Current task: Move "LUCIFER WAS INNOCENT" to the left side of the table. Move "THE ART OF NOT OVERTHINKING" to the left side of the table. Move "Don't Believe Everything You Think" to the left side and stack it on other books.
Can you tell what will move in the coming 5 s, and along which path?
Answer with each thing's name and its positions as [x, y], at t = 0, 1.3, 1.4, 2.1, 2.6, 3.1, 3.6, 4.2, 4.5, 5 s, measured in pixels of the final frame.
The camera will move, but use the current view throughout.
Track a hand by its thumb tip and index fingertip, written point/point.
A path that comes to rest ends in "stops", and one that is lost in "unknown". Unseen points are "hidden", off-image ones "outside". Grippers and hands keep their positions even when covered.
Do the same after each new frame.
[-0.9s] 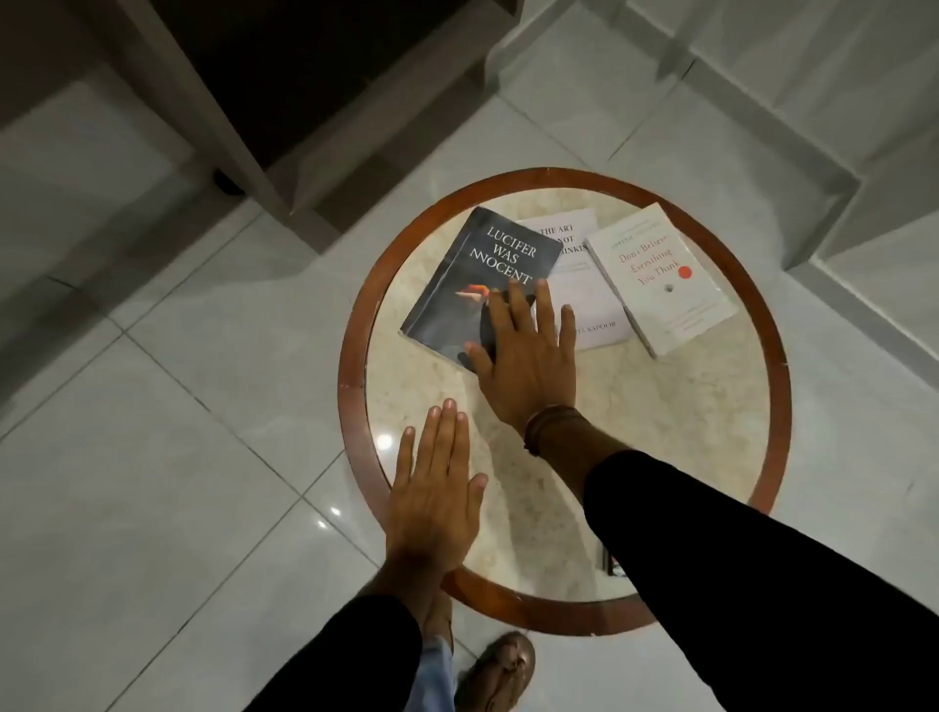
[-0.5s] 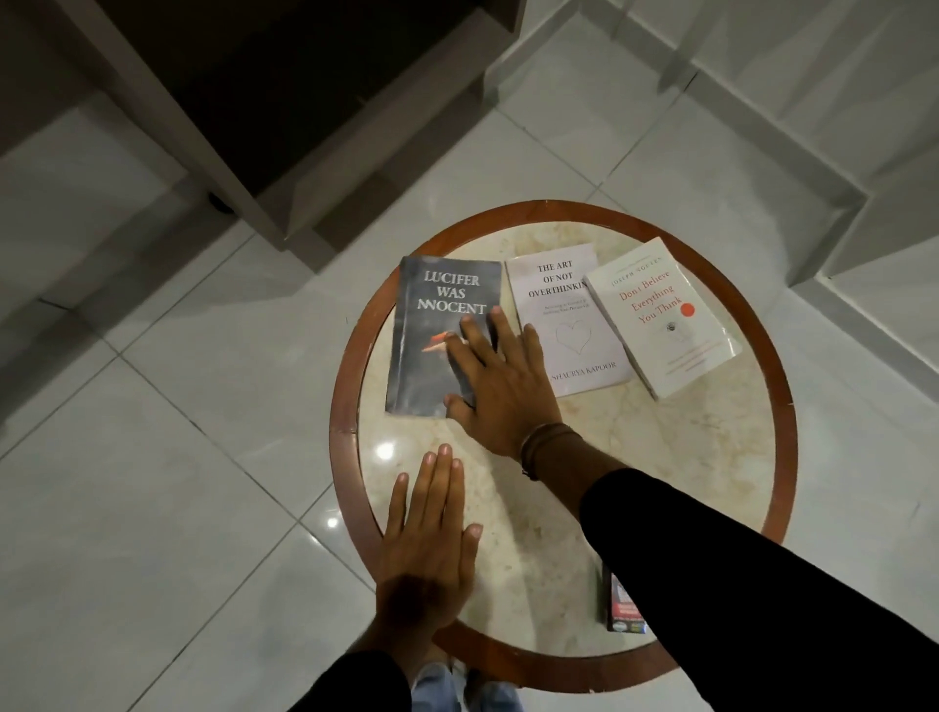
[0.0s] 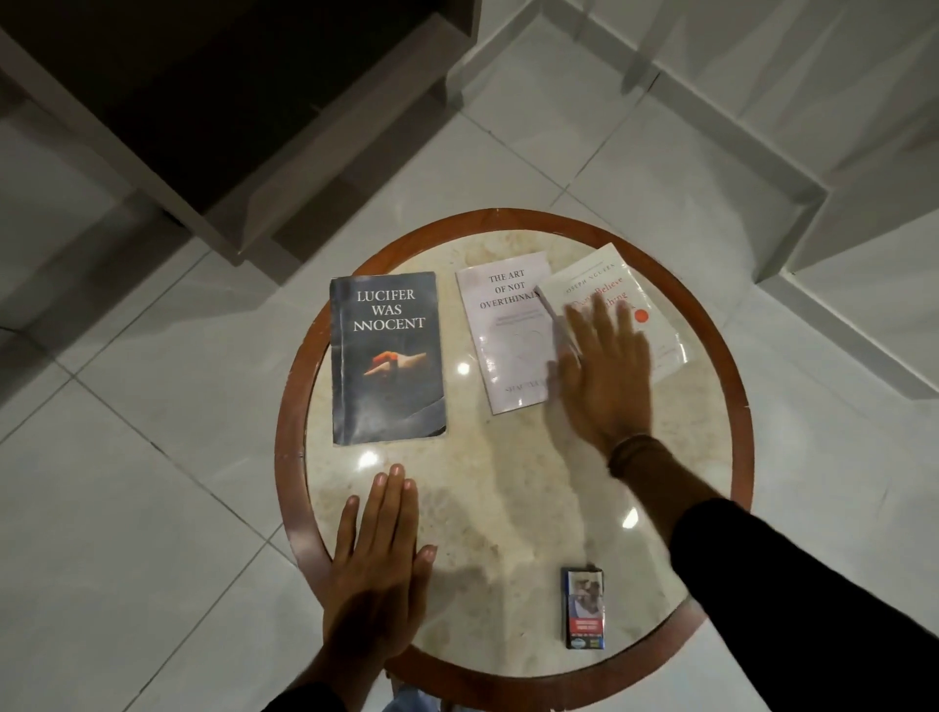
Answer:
black book "Lucifer Was Innocent": [387, 357] [387, 357] [387, 357] hidden hidden hidden hidden hidden [402, 253] [402, 314]
pale lilac book "The Art of Not Overthinking": [512, 332] [525, 328] [516, 323] [385, 357] [385, 357] [385, 357] hidden hidden hidden [395, 335]
white book "Don't Believe Everything You Think": [616, 310] [616, 310] [616, 310] [616, 310] [686, 354] [602, 363] [352, 357] [364, 342] [365, 327] [378, 357]
left hand: [422, 541]/[405, 485] [422, 540]/[402, 482] [422, 541]/[402, 481] [422, 545]/[404, 484] [416, 548]/[398, 484] [416, 544]/[398, 482] [429, 544]/[407, 488] [365, 361]/[339, 351] [356, 355]/[324, 317] [345, 370]/[326, 341]
right hand: [568, 351]/[581, 317] [570, 363]/[568, 351] [554, 368]/[550, 353] [490, 360]/[515, 361] [643, 387]/[687, 370] [635, 402]/[633, 378] [424, 381]/[430, 374] [407, 350]/[438, 339] [424, 348]/[452, 305] [427, 369]/[439, 337]

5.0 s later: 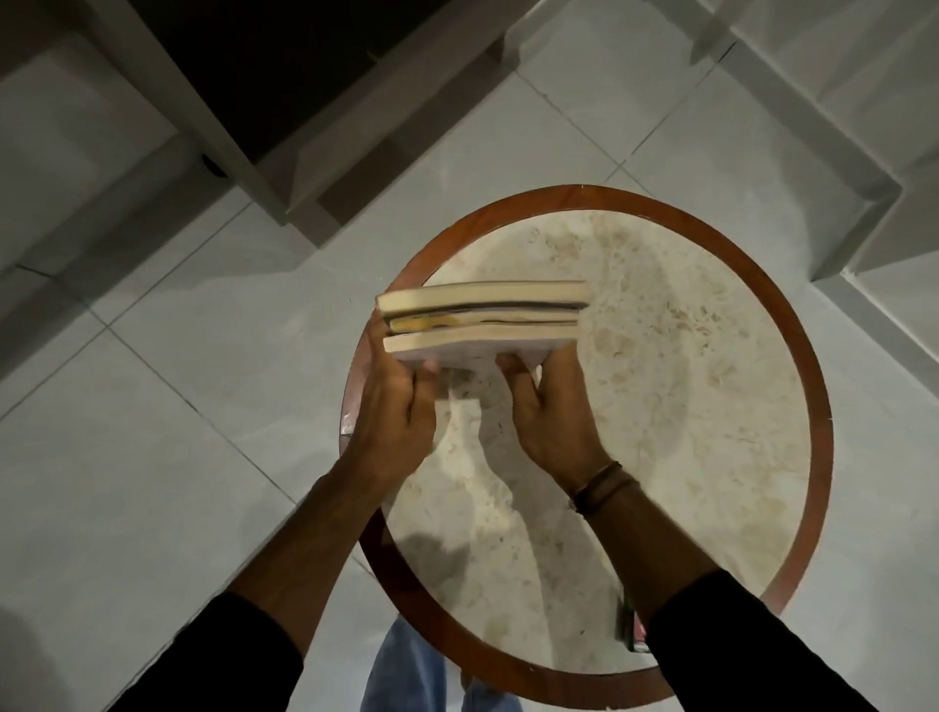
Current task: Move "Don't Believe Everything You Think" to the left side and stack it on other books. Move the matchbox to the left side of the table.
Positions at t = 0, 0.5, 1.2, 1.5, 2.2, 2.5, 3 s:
black book "Lucifer Was Innocent": [484, 295] [698, 315] hidden hidden hidden hidden hidden
white book "Don't Believe Everything You Think": [481, 345] [673, 421] [753, 454] stops
small blue and red matchbox: [635, 625] [635, 625] [635, 625] [635, 625] [642, 608] [589, 532] [502, 369]
left hand: [432, 353]/[406, 318] [626, 430]/[613, 381] [722, 459]/[677, 402] [698, 464]/[669, 423] [431, 437]/[409, 378] [443, 421]/[426, 362] [431, 438]/[410, 384]
right hand: [513, 357]/[525, 323] [693, 445]/[706, 419] [768, 466]/[792, 475] [836, 510]/[849, 527] [605, 626]/[651, 597] [558, 557]/[599, 532] [480, 378]/[510, 354]

